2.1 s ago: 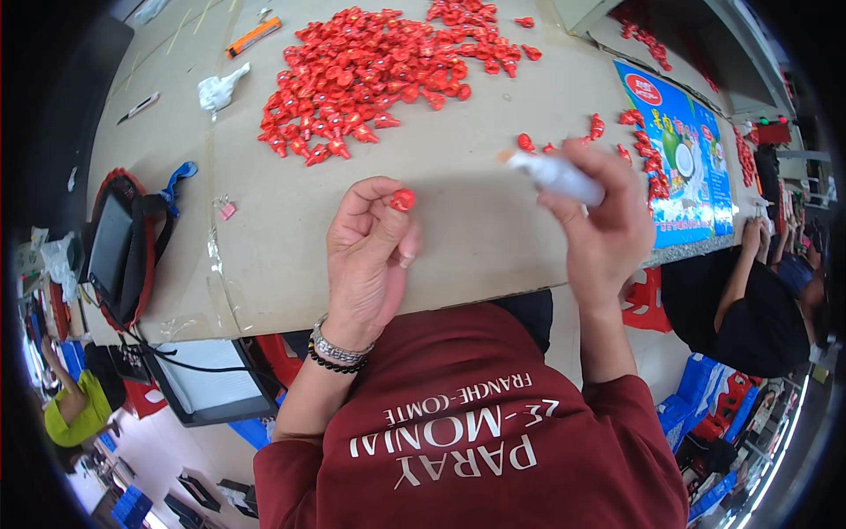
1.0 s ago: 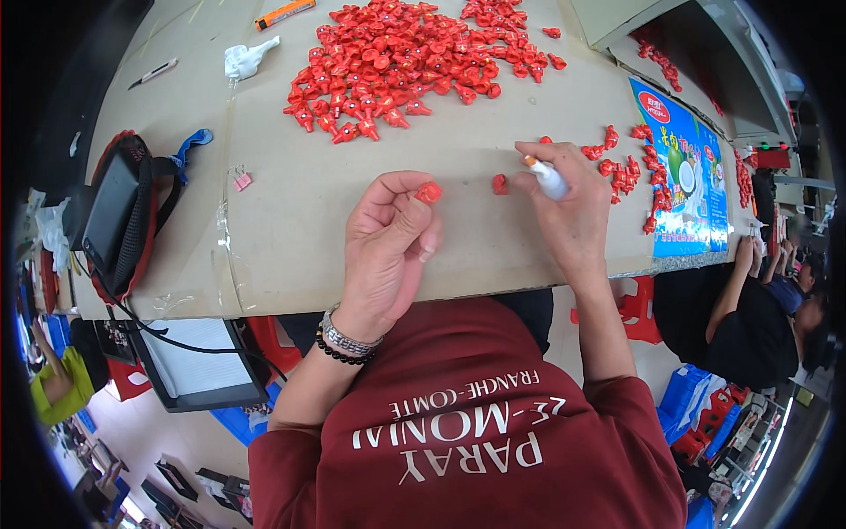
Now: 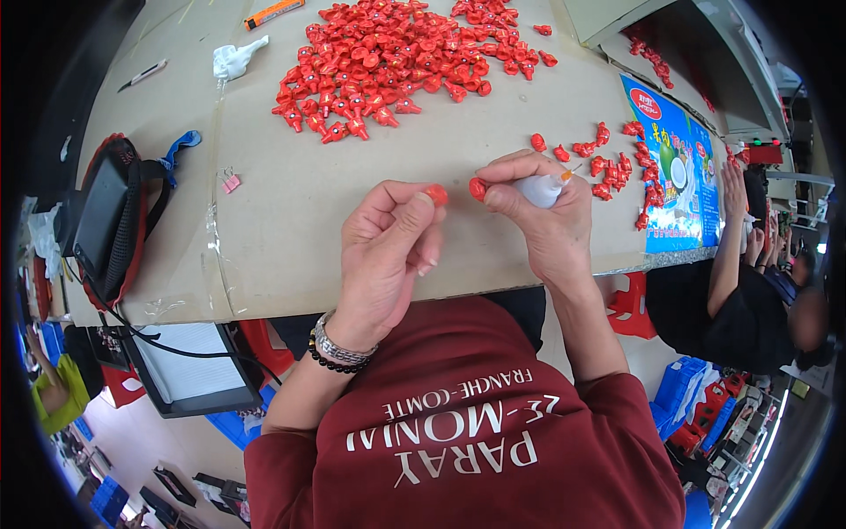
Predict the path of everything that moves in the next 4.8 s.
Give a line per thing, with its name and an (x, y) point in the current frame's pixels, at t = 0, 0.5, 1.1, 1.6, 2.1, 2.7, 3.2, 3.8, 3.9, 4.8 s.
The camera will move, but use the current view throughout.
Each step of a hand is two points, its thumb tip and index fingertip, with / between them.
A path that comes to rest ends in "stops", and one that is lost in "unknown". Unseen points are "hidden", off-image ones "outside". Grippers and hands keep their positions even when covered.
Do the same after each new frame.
white glue bottle with orange tip: (541, 189) (526, 218) (519, 236) (514, 238) (496, 240) (508, 237) (519, 209) (512, 226) (515, 223) (649, 189)
red cone-shaped plastic toy part: (435, 196) (452, 204) (451, 209) (448, 207) (433, 208) (443, 205) (443, 200) (443, 205) (443, 204) (610, 172)
small red plastic toy part: (477, 189) (465, 204) (460, 213) (459, 206) (456, 205) (458, 203) (462, 202) (461, 207) (462, 204) (615, 170)
left hand: (418, 195)/(432, 195) (443, 211)/(450, 208) (445, 212)/(448, 215) (442, 210)/(446, 213) (437, 210)/(441, 213) (442, 209)/(448, 211) (426, 196)/(436, 202) (437, 209)/(443, 202) (441, 207)/(444, 198) (451, 99)/(457, 86)
right hand: (489, 191)/(485, 176) (484, 210)/(485, 197) (466, 222)/(476, 213) (461, 221)/(475, 212) (459, 219)/(468, 213) (463, 217)/(476, 214) (461, 209)/(476, 191) (467, 212)/(477, 200) (469, 211)/(478, 199) (623, 177)/(631, 165)

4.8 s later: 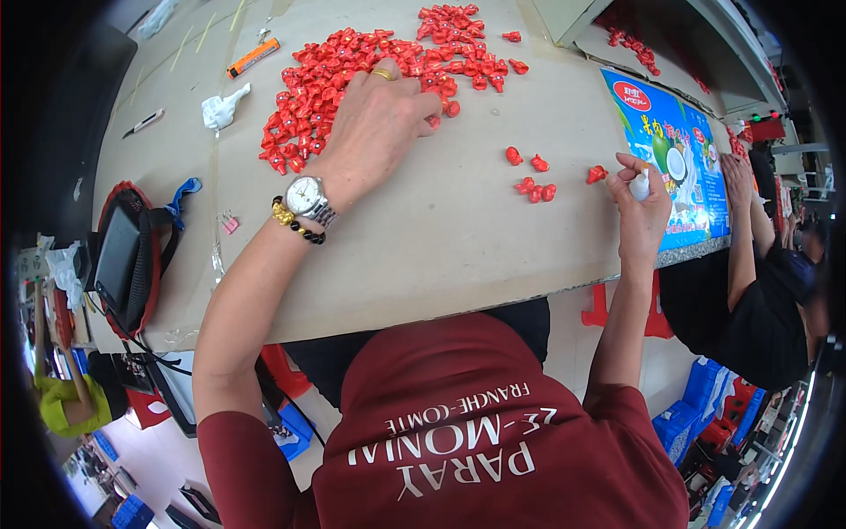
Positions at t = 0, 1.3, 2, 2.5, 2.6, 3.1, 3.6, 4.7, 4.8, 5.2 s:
white glue bottle with orange tip: (640, 185) (487, 215) (486, 214) (484, 213) (484, 212) (491, 213) (495, 213) (492, 221) (500, 216) (621, 177)
red cone-shaped plastic toy part: (432, 120) (404, 214) (408, 215) (409, 213) (409, 212) (409, 211) (403, 208) (398, 215) (396, 214) (390, 214)
left hand: (422, 124)/(426, 110) (388, 205)/(418, 218) (391, 208)/(418, 218) (390, 207)/(418, 217) (390, 207)/(418, 217) (392, 210)/(418, 207) (395, 213)/(406, 199) (402, 223)/(391, 200) (401, 222)/(390, 199) (392, 221)/(383, 198)
right hand: (611, 177)/(619, 163) (509, 225)/(504, 207) (503, 224)/(503, 207) (502, 221)/(500, 205) (504, 220)/(502, 203) (509, 223)/(507, 208) (503, 227)/(513, 209) (500, 236)/(513, 215) (509, 231)/(527, 205) (579, 175)/(604, 153)

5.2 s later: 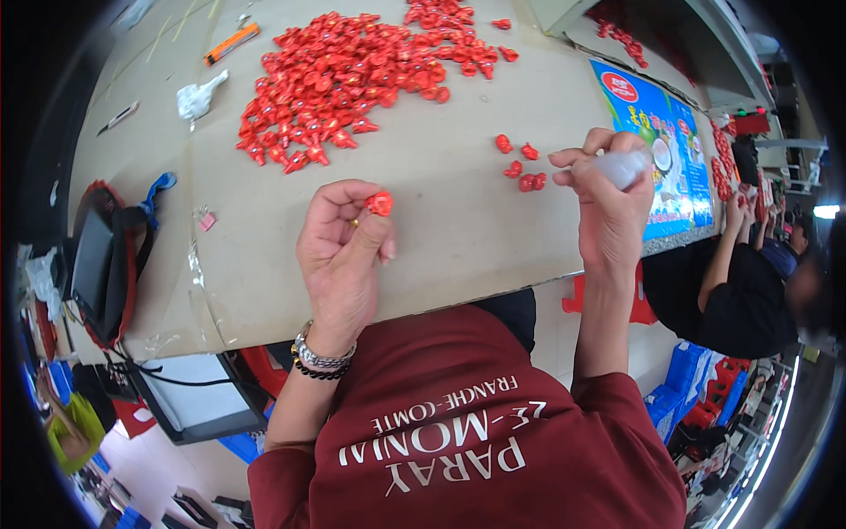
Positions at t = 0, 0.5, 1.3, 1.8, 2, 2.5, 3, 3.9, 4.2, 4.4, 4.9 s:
white glue bottle with orange tip: (619, 168) (526, 143) (491, 210) (466, 243) (468, 235) (476, 222) (491, 223) (494, 211) (492, 209) (491, 211) (487, 214)
red cone-shaped plastic toy part: (379, 204) (376, 200) (394, 204) (397, 204) (397, 206) (403, 202) (425, 201) (433, 198) stops
small red plastic toy part: (504, 143) (502, 141) (407, 194) (393, 205) (394, 209) (402, 207) (404, 213) (418, 211) (418, 211) (417, 213) (412, 215)
left hand: (382, 211)/(372, 186) (376, 208)/(375, 187) (376, 204)/(395, 198) (382, 203)/(401, 199) (383, 205)/(401, 203) (392, 205)/(407, 205) (411, 202)/(418, 212) (416, 192)/(419, 207) stops
right hand: (576, 165)/(602, 143) (518, 149)/(528, 146) (433, 200)/(441, 183) (424, 213)/(426, 201) (422, 221)/(427, 205) (422, 218)/(431, 206) (431, 207)/(445, 201) (437, 202)/(455, 196) stops

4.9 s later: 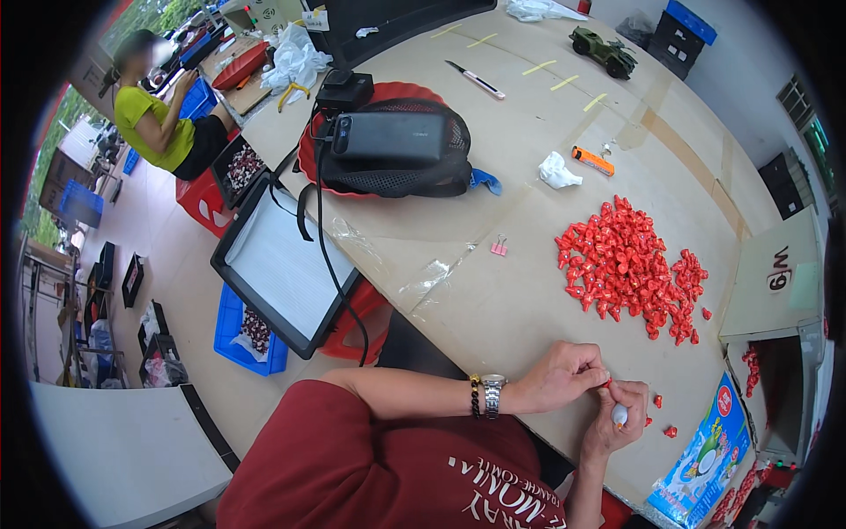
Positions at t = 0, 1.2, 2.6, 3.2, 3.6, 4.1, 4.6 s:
white glue bottle with orange tip: (619, 414) (612, 422) (692, 464) (693, 463) (676, 449) (669, 446) (663, 436)
red cone-shaped plastic toy part: (605, 384) (600, 381) (685, 438) (686, 446) stops
small red plastic toy part: (608, 385) (602, 386) (688, 442) stops
small red plastic toy part: hidden hidden (653, 331) (625, 386) stops
left hand: (604, 372)/(595, 380) (598, 376)/(594, 383) (642, 328)/(655, 324) (619, 372)/(639, 364) (641, 318)/(655, 322) (629, 321)/(647, 321) (628, 330)/(634, 317)
right hand: (602, 383)/(613, 390) (599, 387)/(610, 391) (688, 449)/(689, 451) (692, 449)/(700, 447) (674, 427)/(684, 424) (663, 424)/(673, 418) (647, 418)/(662, 408)

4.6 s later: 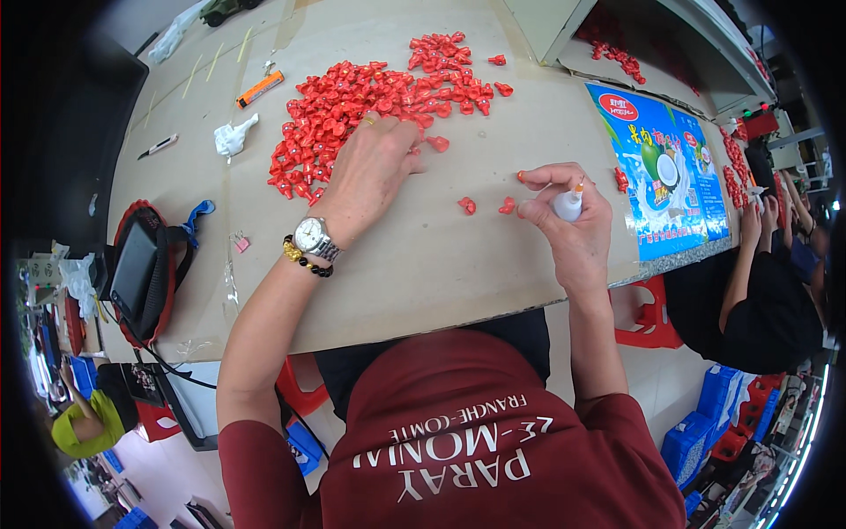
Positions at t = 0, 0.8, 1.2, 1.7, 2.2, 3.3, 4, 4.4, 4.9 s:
white glue bottle with orange tip: (567, 205) (537, 182) (491, 183) (481, 227) (453, 241) (454, 244) (459, 243) (459, 243) (468, 244)
red cone-shaped plastic toy part: hidden hidden (378, 205) (385, 230) (389, 236) (393, 236) (395, 235) (396, 235) (402, 234)
left hand: (417, 161)/(407, 146) (413, 180)/(417, 165) (367, 205)/(388, 190) (367, 228)/(397, 223) (370, 230)/(401, 230) (374, 227)/(405, 232) (374, 227)/(407, 233) (374, 227)/(408, 232) (381, 232)/(408, 228)
right hand: (527, 207)/(531, 183) (517, 195)/(522, 157) (481, 199)/(510, 161) (478, 244)/(500, 208) (440, 262)/(460, 225) (436, 263)/(455, 236) (439, 269)/(465, 236) (440, 265)/(462, 236) (449, 262)/(474, 234)

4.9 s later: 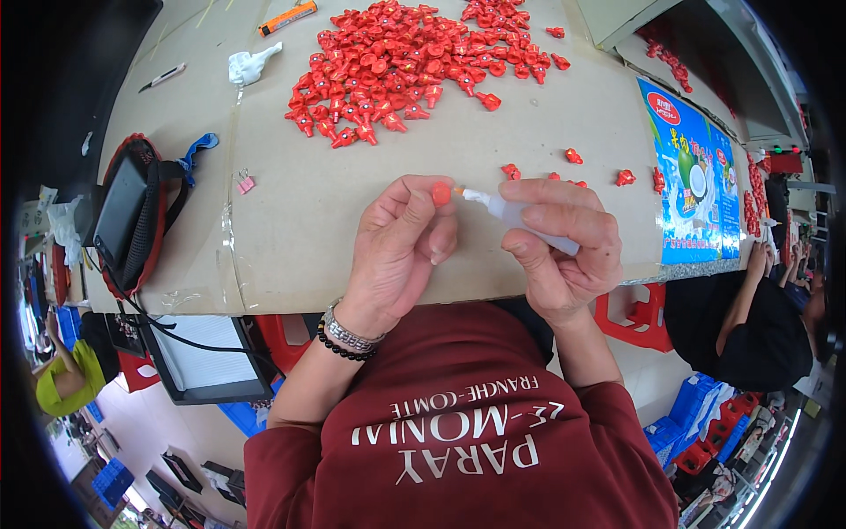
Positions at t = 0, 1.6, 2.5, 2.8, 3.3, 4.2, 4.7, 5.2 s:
white glue bottle with orange tip: (527, 218) (534, 232) (613, 172) (539, 173) (560, 181) (539, 199) (526, 216) (523, 218)
small red plastic toy part: (510, 171) (510, 171) (510, 171) (510, 169) (519, 176) (473, 190) (465, 204) (468, 208)
red cone-shaped plastic toy part: (442, 193) (429, 194) (413, 185) (422, 192) (430, 188) (454, 196) (453, 200) (457, 208)
left hand: (418, 187)/(448, 187) (429, 200)/(423, 178) (400, 186)/(415, 176) (411, 194)/(423, 181) (420, 191)/(431, 182) (444, 202)/(447, 191) (443, 206)/(448, 196) (452, 213)/(455, 205)
right hand: (501, 234)/(538, 209) (508, 249)/(549, 230) (577, 171)/(592, 144) (523, 175)/(524, 158) (522, 180)/(524, 165) (479, 202)/(487, 188) (466, 217)/(480, 204) (466, 224)/(483, 211)

